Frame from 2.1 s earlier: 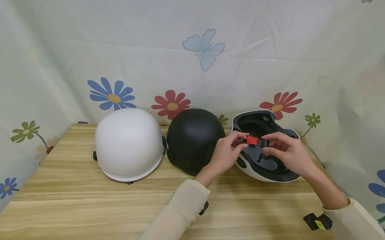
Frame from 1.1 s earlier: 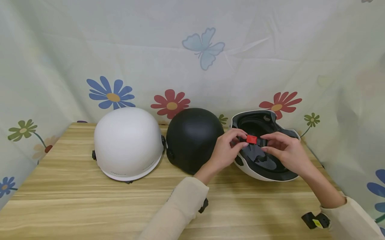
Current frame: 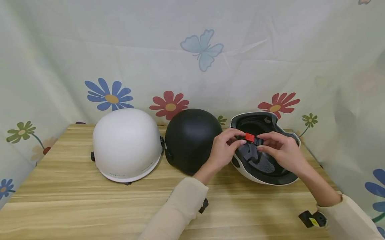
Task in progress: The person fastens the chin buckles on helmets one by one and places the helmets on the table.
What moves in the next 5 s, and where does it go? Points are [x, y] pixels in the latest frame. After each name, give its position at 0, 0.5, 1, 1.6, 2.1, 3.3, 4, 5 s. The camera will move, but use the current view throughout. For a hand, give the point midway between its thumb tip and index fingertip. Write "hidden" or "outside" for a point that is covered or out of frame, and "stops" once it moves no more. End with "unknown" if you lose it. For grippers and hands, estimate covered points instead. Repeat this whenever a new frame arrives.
white helmet: [265, 148] [264, 148] [263, 148] [263, 147] [265, 147] [258, 143] [262, 141] [267, 143]
left hand: [241, 138] [243, 140] [239, 145] [231, 155] [232, 166] [232, 164] [235, 160] [235, 160]
right hand: [253, 144] [252, 144] [256, 148] [261, 159] [260, 170] [262, 151] [275, 135] [288, 136]

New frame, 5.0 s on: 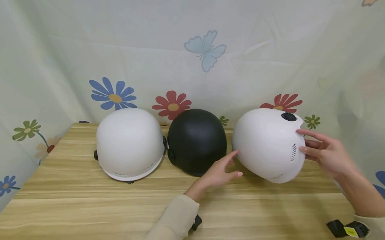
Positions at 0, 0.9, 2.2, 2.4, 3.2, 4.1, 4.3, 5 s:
white helmet: [268, 145] [271, 146] [262, 150] [261, 148] [259, 144] stops
left hand: [236, 161] [238, 160] [239, 165] [240, 163] [240, 159] [235, 167] [233, 169] [223, 175]
right hand: [289, 138] [295, 147] [280, 162] [279, 160] [275, 157] [273, 161] [269, 163] [251, 164]

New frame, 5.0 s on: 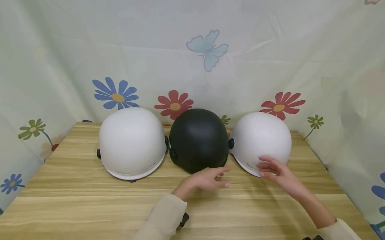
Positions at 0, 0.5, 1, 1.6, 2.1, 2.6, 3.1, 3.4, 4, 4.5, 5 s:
left hand: [225, 175] [206, 177] [182, 163] [173, 156] stops
right hand: [253, 164] [253, 164] [251, 167] [246, 171] [240, 166] [233, 163] [227, 159] [224, 156] [223, 153] [224, 151] [222, 146]

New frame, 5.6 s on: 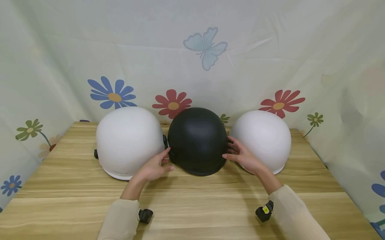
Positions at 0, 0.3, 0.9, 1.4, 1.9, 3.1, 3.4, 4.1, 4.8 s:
black helmet: [198, 141] [198, 142] [197, 139] [198, 138] [198, 138] [200, 136] [202, 135] [209, 133] [216, 135]
left hand: [169, 156] [168, 154] [166, 146] [168, 142] [168, 140] [176, 140] [179, 137] [192, 136] [198, 139]

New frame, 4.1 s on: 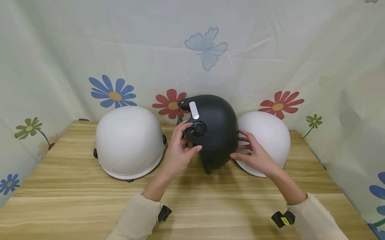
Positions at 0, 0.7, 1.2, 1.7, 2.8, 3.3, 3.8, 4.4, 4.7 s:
black helmet: [210, 133] [217, 134] [203, 135] [197, 136] [197, 137] [199, 139] [201, 141] [202, 144] [204, 145]
left hand: [193, 134] [200, 138] [208, 152] [207, 159] [195, 152] [175, 135] [166, 133] [166, 139] [160, 136]
right hand: [230, 141] [234, 139] [232, 141] [224, 144] [223, 147] [227, 145] [230, 143] stops

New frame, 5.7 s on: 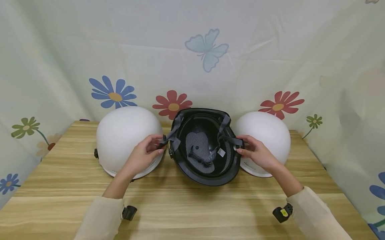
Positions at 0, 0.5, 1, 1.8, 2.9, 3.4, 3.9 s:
left hand: [160, 143] [153, 139] [151, 129] [165, 132] [168, 139] [168, 141] [172, 143]
right hand: [231, 143] [231, 144] [232, 144] [231, 144] [229, 135] [210, 153] [204, 156]

